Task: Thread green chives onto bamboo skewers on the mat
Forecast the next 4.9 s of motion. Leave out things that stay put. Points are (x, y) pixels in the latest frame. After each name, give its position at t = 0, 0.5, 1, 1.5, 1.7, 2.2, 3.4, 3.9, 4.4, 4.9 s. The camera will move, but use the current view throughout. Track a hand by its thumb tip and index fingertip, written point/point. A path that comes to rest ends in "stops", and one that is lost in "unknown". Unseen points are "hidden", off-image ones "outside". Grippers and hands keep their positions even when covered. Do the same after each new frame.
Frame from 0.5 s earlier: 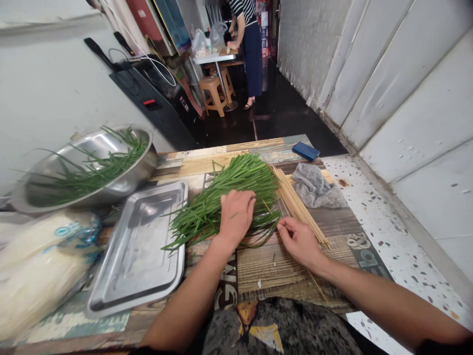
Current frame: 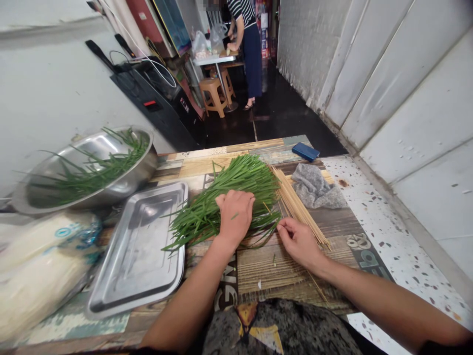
left hand: (254, 198)/(255, 199) (254, 198)/(257, 199) (256, 202)/(259, 201) (254, 201)/(257, 201) (255, 201)/(258, 202) (256, 202)/(261, 201) (252, 211)/(264, 210) (256, 207)/(259, 209) (255, 204)/(259, 199) (256, 204)/(260, 201)

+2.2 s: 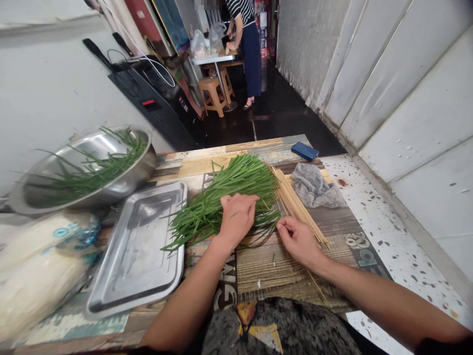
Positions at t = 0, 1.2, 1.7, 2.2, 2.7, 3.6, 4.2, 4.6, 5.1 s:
bamboo skewer with green chives: (272, 218) (271, 217) (271, 216) (271, 217) (270, 218) (271, 218) (271, 219) (271, 217) (264, 245)
left hand: (255, 202)/(260, 200) (251, 210)/(263, 209) (255, 206)/(259, 209) (254, 204)/(258, 198) (256, 203)/(259, 200) (253, 201)/(259, 202) (254, 203)/(260, 203) (264, 214)/(271, 216) (262, 227)/(263, 227)
right hand: (278, 225)/(278, 233) (278, 224)/(278, 232) (279, 224)/(278, 231) (278, 225)/(277, 232) (277, 227)/(277, 234) (278, 226)/(277, 234) (278, 226)/(277, 234) (278, 224)/(277, 232) (274, 255)/(274, 263)

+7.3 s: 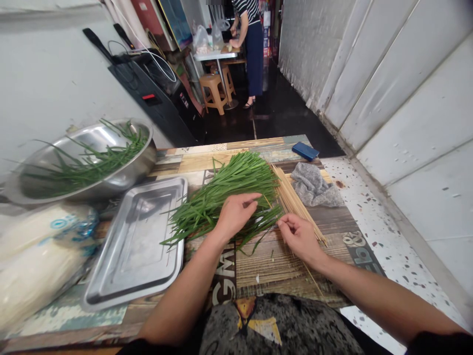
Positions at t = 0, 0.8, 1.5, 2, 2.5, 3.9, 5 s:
bamboo skewer with green chives: (273, 215) (268, 233) (272, 219) stops
left hand: (256, 203)/(261, 196) (260, 222)/(260, 223) (255, 216)/(253, 218) (256, 204)/(260, 202) (256, 203)/(260, 200) (259, 204)/(260, 204) (256, 200)/(260, 199)
right hand: (279, 222)/(280, 230) (277, 241)/(277, 248) (279, 227)/(280, 234) stops

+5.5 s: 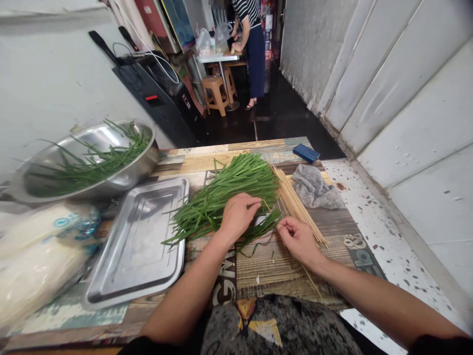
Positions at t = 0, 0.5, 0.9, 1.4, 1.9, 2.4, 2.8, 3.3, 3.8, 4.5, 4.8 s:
left hand: (259, 203)/(263, 201) (258, 204)/(264, 202) (261, 207)/(262, 207) (258, 201)/(262, 199) (255, 200)/(261, 200) (256, 200)/(262, 201) (266, 212)/(272, 212) (256, 209)/(255, 207) (257, 207)/(254, 205) (257, 200)/(261, 199) (256, 199)/(260, 199)

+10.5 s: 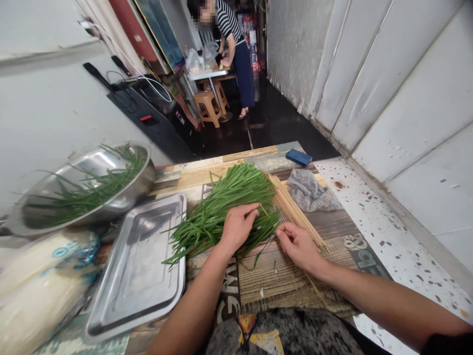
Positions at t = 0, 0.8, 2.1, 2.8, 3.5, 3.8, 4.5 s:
bamboo skewer with green chives: (271, 220) (272, 224) (272, 219) (260, 213) (267, 184) (274, 252) (271, 225)
left hand: (256, 210)/(261, 205) (262, 218)/(273, 218) (244, 203)/(248, 194) (258, 228)/(256, 211) (184, 243)/(177, 222) (239, 234)/(242, 229) (259, 219)/(256, 214)
right hand: (277, 231)/(278, 240) (277, 229)/(280, 239) (282, 228)/(280, 238) (279, 218)/(273, 220) (299, 202)/(284, 210) (294, 258)/(292, 262) (283, 231)/(283, 237)

